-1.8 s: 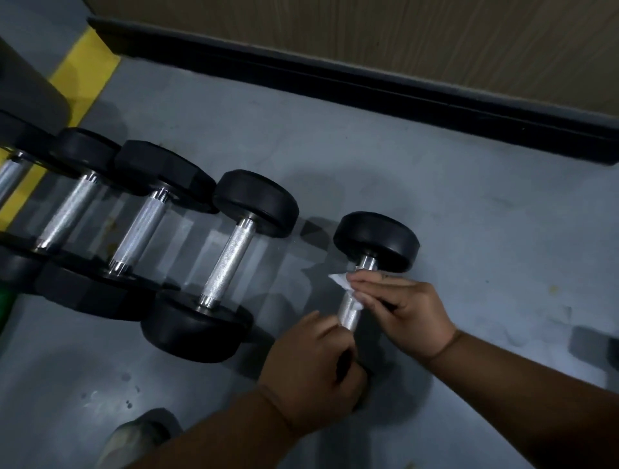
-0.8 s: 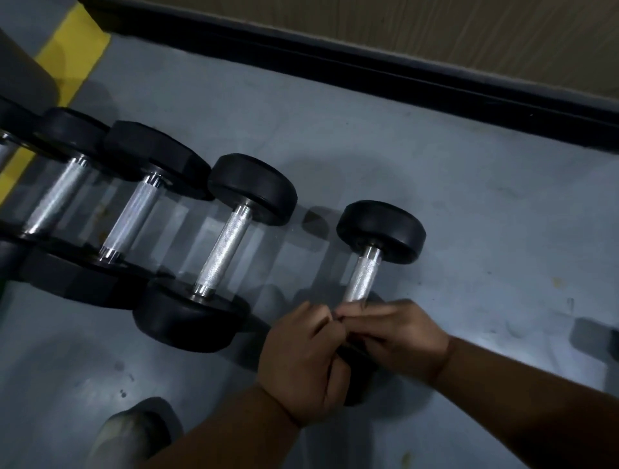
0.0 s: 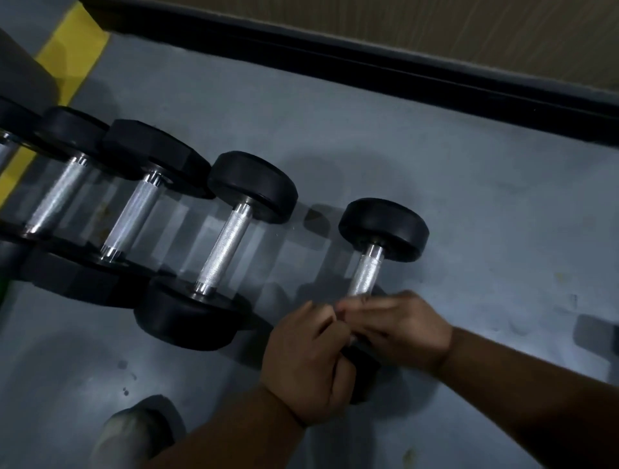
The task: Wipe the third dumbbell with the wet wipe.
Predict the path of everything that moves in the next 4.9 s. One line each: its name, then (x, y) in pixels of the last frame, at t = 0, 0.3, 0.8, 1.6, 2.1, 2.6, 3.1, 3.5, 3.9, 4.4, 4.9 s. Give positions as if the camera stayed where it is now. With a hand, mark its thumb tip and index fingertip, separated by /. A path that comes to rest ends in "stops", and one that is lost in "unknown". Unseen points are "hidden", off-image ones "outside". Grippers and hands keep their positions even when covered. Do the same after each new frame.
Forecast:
small black dumbbell with chrome handle: (359, 294) (361, 295) (361, 294) (363, 296) (372, 302) (383, 306) (396, 310) (406, 314) stops
white wet wipe: hidden hidden (344, 304) (356, 269) (366, 270) (368, 290) (369, 310) (371, 327) (382, 305) (396, 278) (383, 307)
left hand: (346, 348)/(346, 341) (350, 350)/(349, 343) (350, 350)/(348, 343) (357, 353)/(349, 348) (375, 366)/(364, 359) (398, 375)/(390, 365) (377, 353)/(366, 349) (400, 363)/(389, 362) (403, 367)/(394, 364) (399, 368)/(391, 368) (404, 371)/(394, 370)
right hand: (352, 317)/(341, 311) (357, 329)/(343, 322) (356, 300)/(344, 294) (367, 280)/(359, 268) (379, 283)/(372, 268) (368, 345)/(362, 333) (379, 335)/(369, 328) (391, 340)/(378, 329) (393, 342)/(380, 331) (412, 288)/(403, 273) (401, 319)/(391, 309)

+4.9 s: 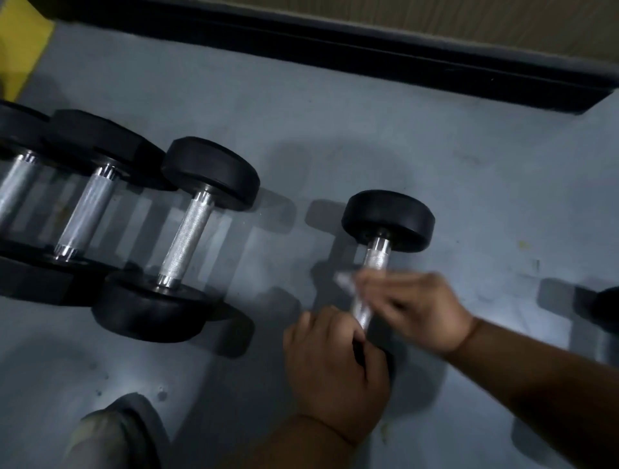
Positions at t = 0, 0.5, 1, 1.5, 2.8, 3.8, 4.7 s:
small black dumbbell with chrome handle: (368, 289) (368, 286) (369, 290) (370, 291) (388, 294) (393, 300) (397, 297)
white wet wipe: (348, 283) (352, 273) (357, 262) (361, 263) (357, 319) (387, 268) (366, 322)
left hand: (366, 343)/(357, 342) (365, 339)/(356, 340) (366, 341)/(358, 346) (368, 343)/(360, 349) (411, 363)/(392, 365) (424, 372)/(404, 376) (423, 372)/(406, 377)
right hand: (365, 293)/(356, 286) (353, 327)/(345, 319) (367, 273)/(361, 262) (375, 275)/(368, 268) (378, 327)/(368, 316) (402, 273)/(395, 264) (385, 330)/(376, 317)

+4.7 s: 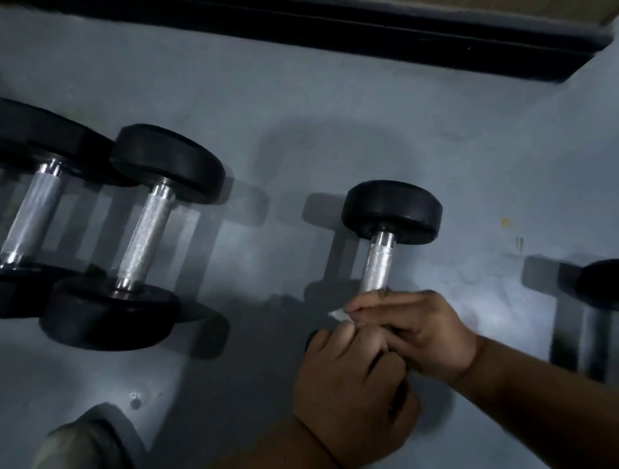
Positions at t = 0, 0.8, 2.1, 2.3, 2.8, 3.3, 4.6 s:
small black dumbbell with chrome handle: (373, 287) (380, 287) (367, 292) (372, 292) (374, 288) (382, 293) (408, 300)
white wet wipe: (342, 315) (351, 325) (330, 321) (356, 255) (337, 323) (359, 292) (385, 322)
left hand: (402, 365)/(384, 372) (419, 399)/(412, 381) (406, 372)/(390, 370) (406, 366)/(387, 374) (407, 366)/(389, 375) (414, 367)/(405, 387) (450, 375)/(398, 361)
right hand: (362, 323)/(353, 310) (379, 314)/(371, 310) (370, 331)/(352, 327) (363, 250)/(358, 250) (359, 324)/(349, 321) (371, 292)/(363, 288) (401, 314)/(390, 310)

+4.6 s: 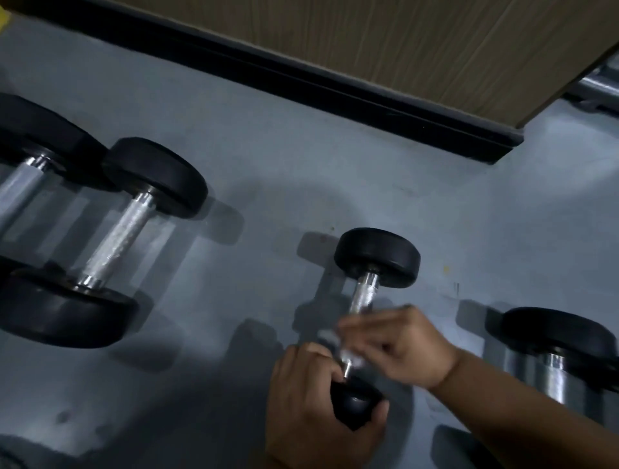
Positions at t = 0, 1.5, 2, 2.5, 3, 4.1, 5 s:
small black dumbbell with chrome handle: (356, 321) (366, 323) (368, 327) (371, 330) (385, 336) (385, 338) (401, 341)
white wet wipe: (336, 342) (345, 331) (364, 298) (367, 300) (361, 351) (369, 330) (372, 367)
left hand: (386, 393)/(341, 375) (401, 397)/(361, 391) (403, 402)/(363, 393) (395, 409)/(370, 398) (426, 427)/(383, 388) (426, 434)/(387, 391) (426, 439)/(423, 402)
right hand: (350, 336)/(341, 332) (358, 330)/(351, 325) (375, 293)/(369, 283) (376, 307)/(373, 297) (376, 351)/(368, 343) (382, 335)/(372, 326) (388, 373)/(380, 369)

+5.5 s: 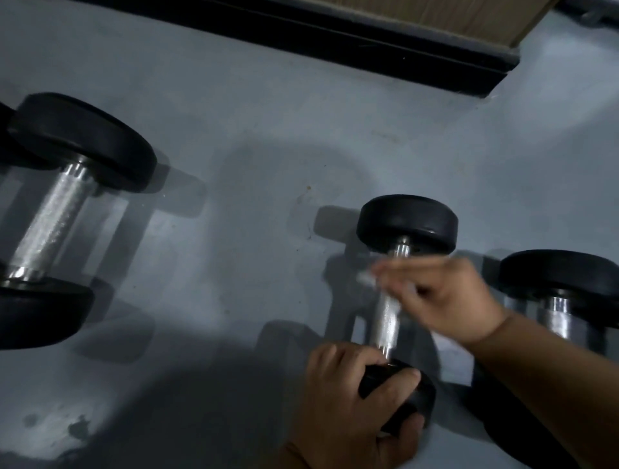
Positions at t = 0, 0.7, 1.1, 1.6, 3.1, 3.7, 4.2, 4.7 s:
small black dumbbell with chrome handle: (390, 302) (391, 301) (395, 301) (409, 309) (415, 313) (415, 313) (430, 318) (441, 316)
white wet wipe: (369, 279) (364, 323) (367, 327) (396, 272) (401, 293) (410, 308) (439, 328) (458, 347)
left hand: (421, 408)/(417, 370) (422, 404)/(416, 364) (429, 407)/(424, 369) (443, 419)/(433, 375) (399, 334)/(410, 315) (406, 293)/(407, 288) (432, 309)/(422, 303) (477, 363)/(445, 350)
right hand: (383, 282)/(373, 275) (375, 319)/(365, 315) (379, 323)/(369, 320) (403, 279)/(395, 271) (409, 305)/(400, 296) (485, 347)/(481, 308) (441, 365)/(433, 368) (452, 378)/(438, 379)

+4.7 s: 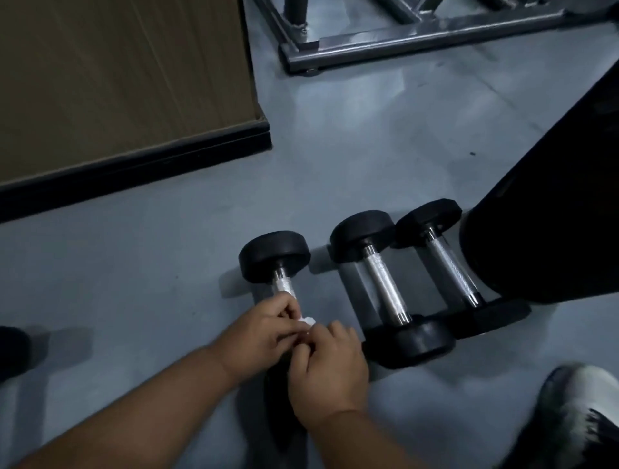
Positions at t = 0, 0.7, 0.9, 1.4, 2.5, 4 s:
small black dumbbell with chrome handle: (292, 309) (294, 310) (296, 311) (302, 308) (308, 307) (318, 303)
white wet wipe: (307, 323) (313, 322) (302, 294) (314, 313) (315, 303) (320, 284)
left hand: (314, 326)/(308, 330) (322, 331)/(317, 338) (302, 289)/(303, 288) (317, 313)/(322, 299) (313, 304)/(309, 309) (320, 282)/(317, 290)
right hand: (307, 346)/(307, 353) (318, 343)/(317, 355) (321, 343)/(322, 356) (329, 337)/(330, 352) (344, 335)/(345, 350) (343, 332)/(349, 343)

